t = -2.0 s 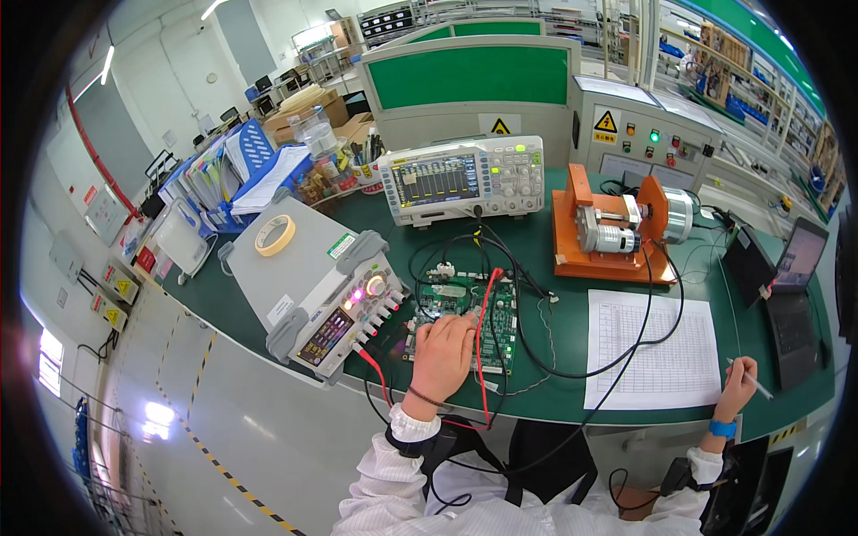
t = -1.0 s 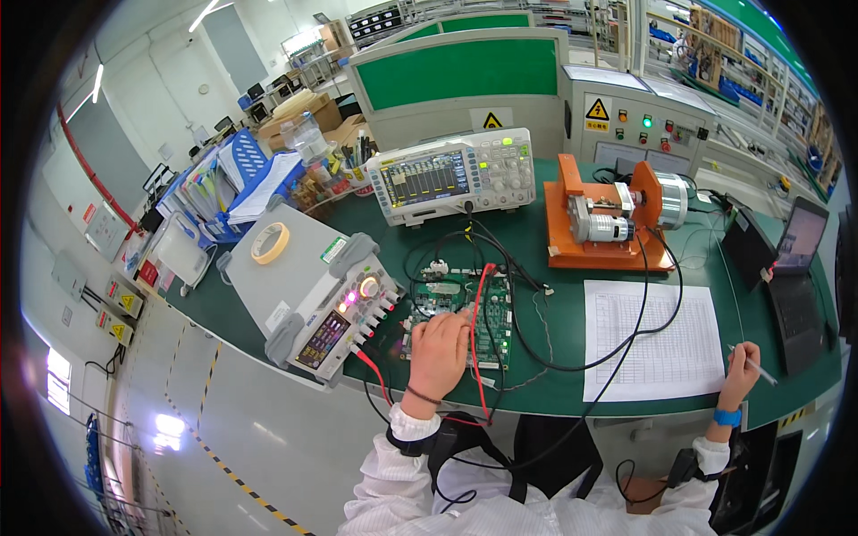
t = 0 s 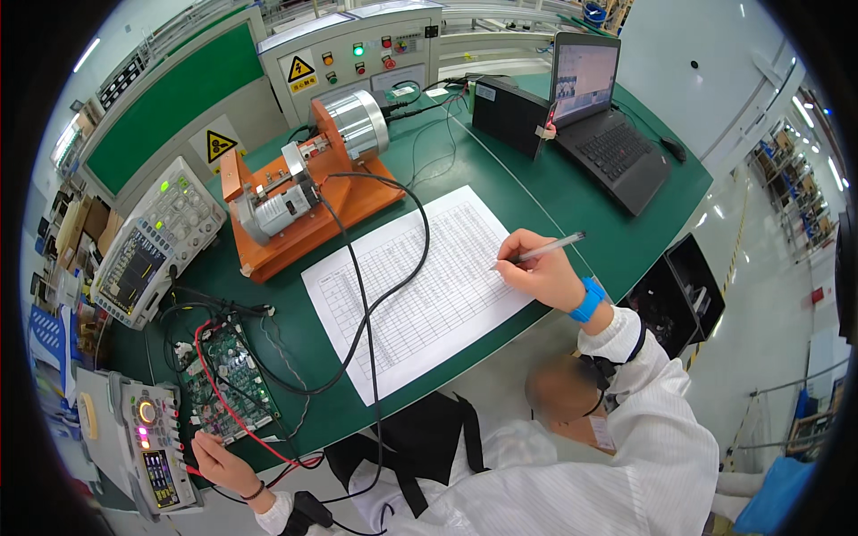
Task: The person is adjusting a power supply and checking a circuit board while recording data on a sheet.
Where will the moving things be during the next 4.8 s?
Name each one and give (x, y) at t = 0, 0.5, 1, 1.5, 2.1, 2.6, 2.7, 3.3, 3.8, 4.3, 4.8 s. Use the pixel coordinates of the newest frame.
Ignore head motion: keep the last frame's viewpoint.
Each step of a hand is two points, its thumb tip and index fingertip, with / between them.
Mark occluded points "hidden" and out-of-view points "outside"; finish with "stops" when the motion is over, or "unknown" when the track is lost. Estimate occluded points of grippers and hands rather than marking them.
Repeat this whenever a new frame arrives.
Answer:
gray ballpoint pen: (539, 251) (524, 258) (522, 261) (523, 263) (524, 262) (540, 252) (541, 250) (534, 246) (536, 244) stops
left hand: (197, 434)/(215, 443) (206, 432)/(223, 443) (208, 426)/(223, 436) (209, 427)/(225, 437) (211, 426)/(226, 436) (206, 414)/(203, 413) (202, 406)/(193, 396) (215, 401)/(214, 385) (225, 395)/(222, 381) stops
right hand: (502, 267)/(504, 259) (488, 274)/(491, 268) (486, 277)/(489, 270) (487, 279)/(489, 273) (490, 277)/(493, 270) (509, 260)/(511, 260) (509, 259)/(514, 261) (503, 255)/(509, 256) (506, 254)/(511, 255) stops

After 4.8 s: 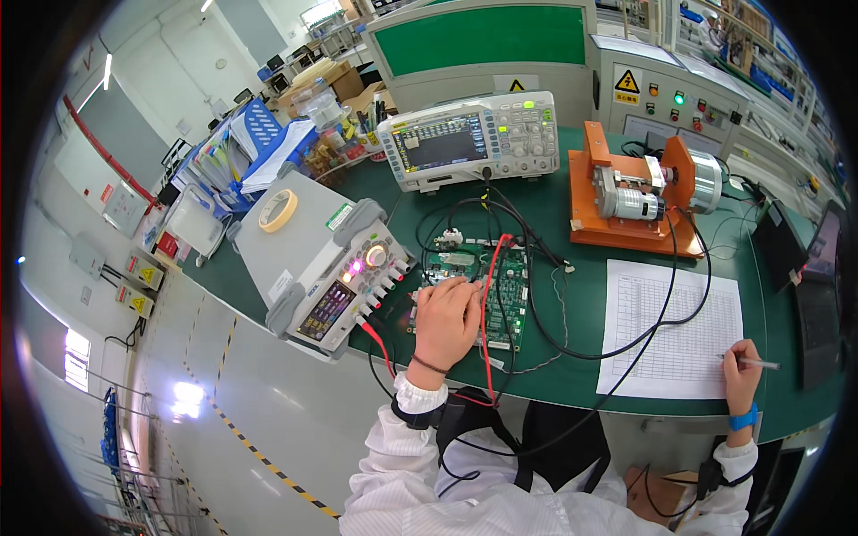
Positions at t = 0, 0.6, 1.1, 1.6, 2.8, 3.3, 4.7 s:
left hand: (475, 296)/(477, 289) (475, 297)/(477, 289) (475, 297)/(476, 290) (475, 297)/(477, 290) (471, 299)/(473, 294) (455, 296)/(459, 287) (450, 293)/(453, 287)

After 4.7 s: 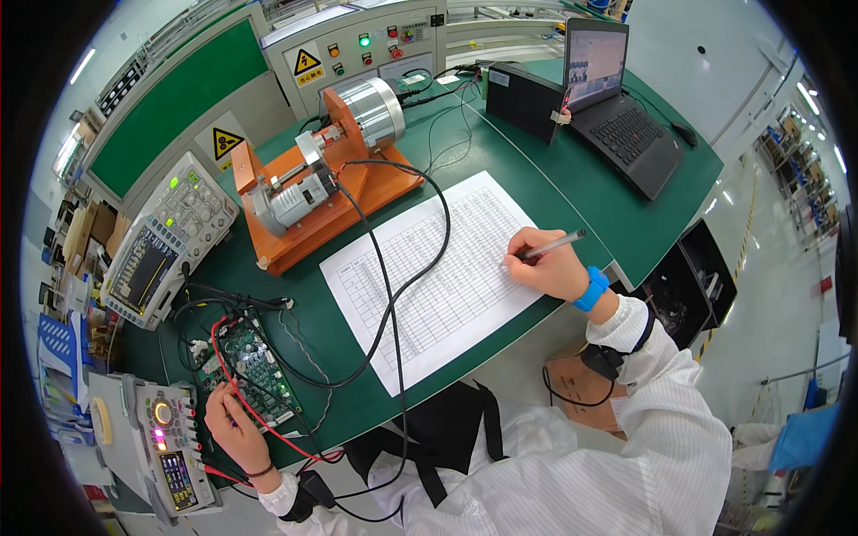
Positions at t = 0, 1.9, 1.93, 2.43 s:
gray ballpoint pen: (544, 248) (574, 236) (576, 237) (573, 230)
left hand: (228, 398)/(230, 389) (244, 418)/(236, 406) (244, 419)/(236, 406) (237, 422)/(231, 413)
right hand: (509, 264)/(512, 258) (530, 236)/(536, 235) (531, 235)/(537, 234) (534, 223)/(538, 224)

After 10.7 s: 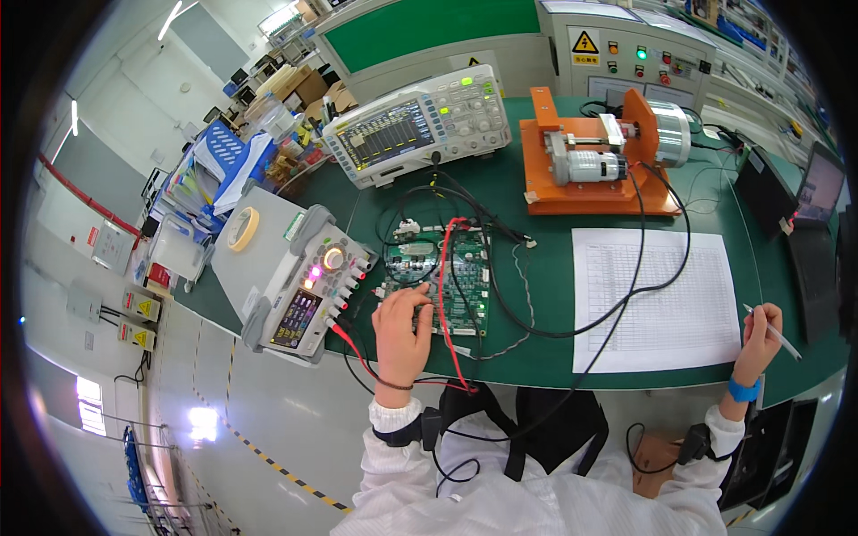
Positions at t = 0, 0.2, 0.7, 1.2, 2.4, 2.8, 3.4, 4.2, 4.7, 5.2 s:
gray ballpoint pen: (774, 332) (777, 332) (785, 331) (783, 334) (745, 324) (734, 324) (738, 334) (738, 334) (738, 333) (739, 317)
left hand: (430, 309)/(427, 303) (432, 310)/(428, 303) (441, 320)/(436, 311) (437, 316)/(433, 308) (385, 446)/(382, 458) (432, 486)/(433, 484) (437, 473)/(437, 474) (434, 465)/(431, 472) (428, 464)/(424, 473) (366, 435)/(363, 453)
right hand: (762, 305)/(757, 310) (765, 307)/(761, 310) (773, 309)/(770, 311) (767, 307)/(764, 310) (717, 315)/(717, 312) (704, 322)/(707, 315) (708, 326)/(712, 324) unknown

